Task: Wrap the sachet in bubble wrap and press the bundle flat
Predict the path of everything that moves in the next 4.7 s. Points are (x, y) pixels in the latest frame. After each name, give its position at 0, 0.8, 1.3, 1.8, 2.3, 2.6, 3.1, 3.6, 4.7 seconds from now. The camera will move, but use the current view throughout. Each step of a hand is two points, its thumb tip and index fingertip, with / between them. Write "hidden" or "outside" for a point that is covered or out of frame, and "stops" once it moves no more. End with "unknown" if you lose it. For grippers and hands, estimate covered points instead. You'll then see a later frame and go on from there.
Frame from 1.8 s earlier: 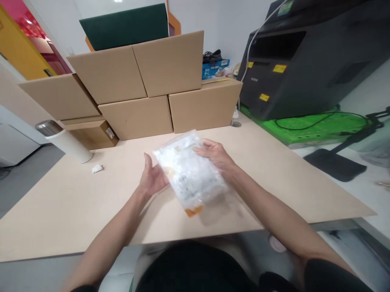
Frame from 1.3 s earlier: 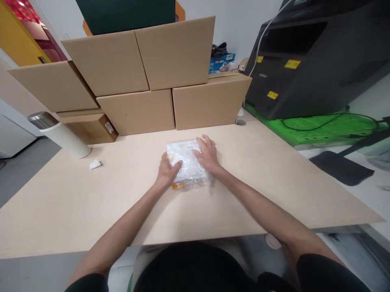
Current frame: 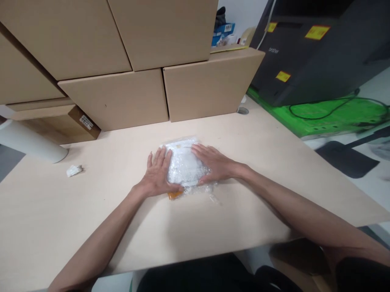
white and yellow sachet: (184, 165) (182, 163) (183, 165) (173, 172) (181, 177) (187, 179) (157, 176) (161, 176) (127, 186)
clear bubble wrap sheet: (186, 167) (185, 166) (186, 168) (175, 170) (182, 173) (191, 173) (184, 161) (180, 164) (176, 168)
left hand: (182, 189)/(172, 150) (176, 183)/(170, 152) (167, 157)/(162, 154) (149, 147)/(154, 146) (163, 155)/(149, 141) (200, 210)/(185, 162) (141, 183)/(134, 164) (111, 198)/(104, 190) (106, 198)/(103, 209)
right hand: (197, 183)/(188, 149) (197, 180)/(188, 147) (197, 157)/(198, 153) (188, 155)/(184, 153) (185, 164)/(183, 158) (186, 169)/(183, 161) (203, 152)/(203, 144) (206, 151)/(208, 144) (208, 160)/(209, 153)

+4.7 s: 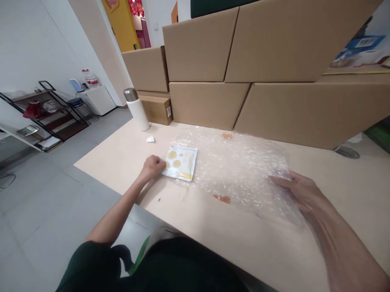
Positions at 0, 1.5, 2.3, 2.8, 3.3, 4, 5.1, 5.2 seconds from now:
white and yellow sachet: (180, 163) (180, 158) (215, 166) (215, 166) (260, 167) (265, 183) (238, 178) (237, 180)
clear bubble wrap sheet: (229, 169) (225, 168) (236, 162) (240, 164) (266, 164) (264, 180) (239, 181) (238, 182)
left hand: (165, 163)/(161, 169) (168, 154)/(164, 158) (224, 178)/(221, 175) (204, 153)/(198, 147) (280, 189)/(276, 169) (267, 174)/(279, 158) unknown
right hand: (268, 179)/(272, 174) (180, 174)/(178, 161) (232, 173)/(224, 168) (220, 152)/(214, 159) (277, 175)/(272, 175) (267, 162)/(267, 161) (260, 158)/(261, 156) (265, 160)/(265, 160)

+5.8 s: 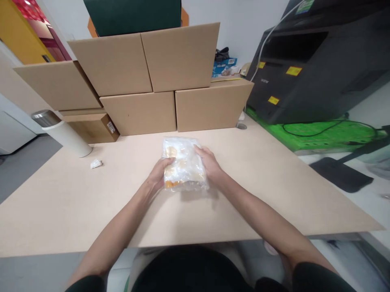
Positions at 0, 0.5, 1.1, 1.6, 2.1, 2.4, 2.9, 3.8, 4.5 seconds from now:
white and yellow sachet: (183, 162) (185, 163) (182, 164) (183, 165) (182, 165) (183, 166) (183, 163) (172, 157) (174, 167)
clear bubble wrap sheet: (185, 165) (185, 165) (184, 166) (184, 166) (183, 166) (183, 166) (185, 164) (189, 159) (189, 156)
left hand: (178, 161)/(182, 155) (181, 161)/(168, 149) (179, 175)/(175, 154) (174, 184)/(173, 154) (173, 182)/(173, 154) (173, 182)/(172, 151) (175, 183)/(172, 152) (167, 164)/(165, 162) (139, 176)/(136, 172)
right hand: (192, 146)/(196, 149) (193, 155)/(198, 148) (187, 175)/(189, 152) (195, 185)/(190, 153) (194, 183)/(189, 154) (194, 181)/(189, 155) (196, 169)/(196, 149) (211, 156)/(212, 147) (221, 153)/(220, 145)

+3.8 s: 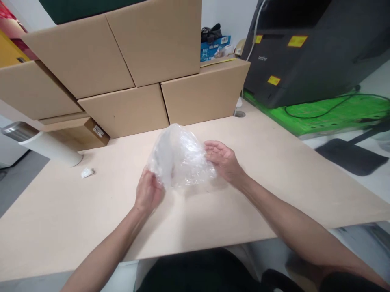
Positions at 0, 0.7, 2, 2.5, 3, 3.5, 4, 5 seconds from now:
white and yellow sachet: (163, 161) (166, 171) (131, 183) (131, 182) (127, 183) (124, 180) (119, 174) (154, 172)
clear bubble wrap sheet: (182, 160) (182, 157) (174, 162) (173, 162) (171, 163) (169, 164) (163, 165) (178, 161)
left hand: (158, 168)/(156, 166) (131, 183)/(127, 180) (111, 194)/(110, 204) (109, 196)/(110, 198) (111, 193)/(112, 200) (107, 193)/(107, 203) (111, 186)/(108, 188) (139, 178)/(133, 170)
right hand: (205, 155)/(206, 144) (216, 150)/(215, 141) (214, 158)/(213, 152) (207, 152)/(206, 148) (134, 201)/(130, 190) (133, 195)/(132, 188) (129, 196)/(129, 191) unknown

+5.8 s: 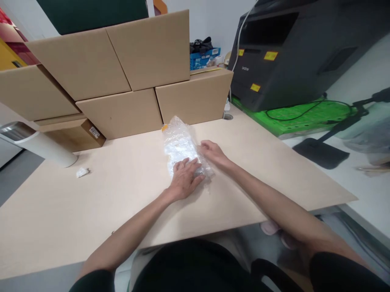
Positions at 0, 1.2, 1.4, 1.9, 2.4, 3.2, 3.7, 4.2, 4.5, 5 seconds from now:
white and yellow sachet: (184, 157) (178, 167) (176, 165) (176, 165) (176, 166) (177, 166) (175, 166) (175, 166) (171, 158) (149, 153)
clear bubble wrap sheet: (186, 152) (180, 171) (179, 168) (178, 169) (179, 170) (179, 169) (178, 170) (178, 169) (178, 164) (172, 152)
left hand: (203, 176)/(202, 166) (162, 159)/(171, 159) (168, 164)/(154, 156) (171, 184)/(165, 154) (168, 189)/(164, 154) (169, 187)/(162, 152) (168, 185)/(160, 150) (178, 188)/(175, 163) (164, 170)/(168, 156) (138, 159)/(137, 153)
right hand: (197, 148)/(199, 148) (177, 149)/(183, 153) (180, 151)/(185, 144) (188, 179)/(184, 148) (189, 181)/(184, 149) (188, 179)/(183, 149) (187, 172)/(185, 146) (188, 156)/(188, 154) (184, 150)/(185, 147) (195, 151)/(196, 141)

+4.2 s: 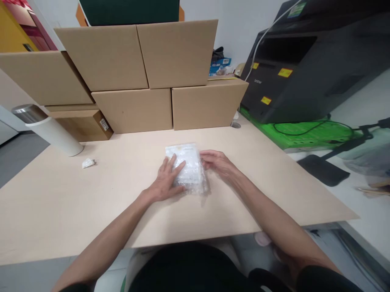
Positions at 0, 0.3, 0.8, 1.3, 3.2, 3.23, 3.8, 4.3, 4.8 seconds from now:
white and yellow sachet: (185, 166) (183, 157) (160, 151) (167, 160) (133, 175) (133, 175) (127, 174) (162, 166) (160, 166)
clear bubble wrap sheet: (187, 170) (189, 164) (183, 151) (182, 153) (178, 162) (179, 163) (169, 158) (177, 156) (178, 158)
left hand: (186, 188)/(184, 163) (175, 169)/(179, 155) (149, 155)/(147, 149) (134, 162)/(123, 155) (113, 182)/(113, 186) (114, 182)/(113, 186) (115, 172)/(111, 179) (169, 166)/(170, 170) (148, 163)/(142, 159)
right hand: (199, 158)/(199, 155) (196, 152)/(196, 149) (207, 153)/(208, 144) unknown

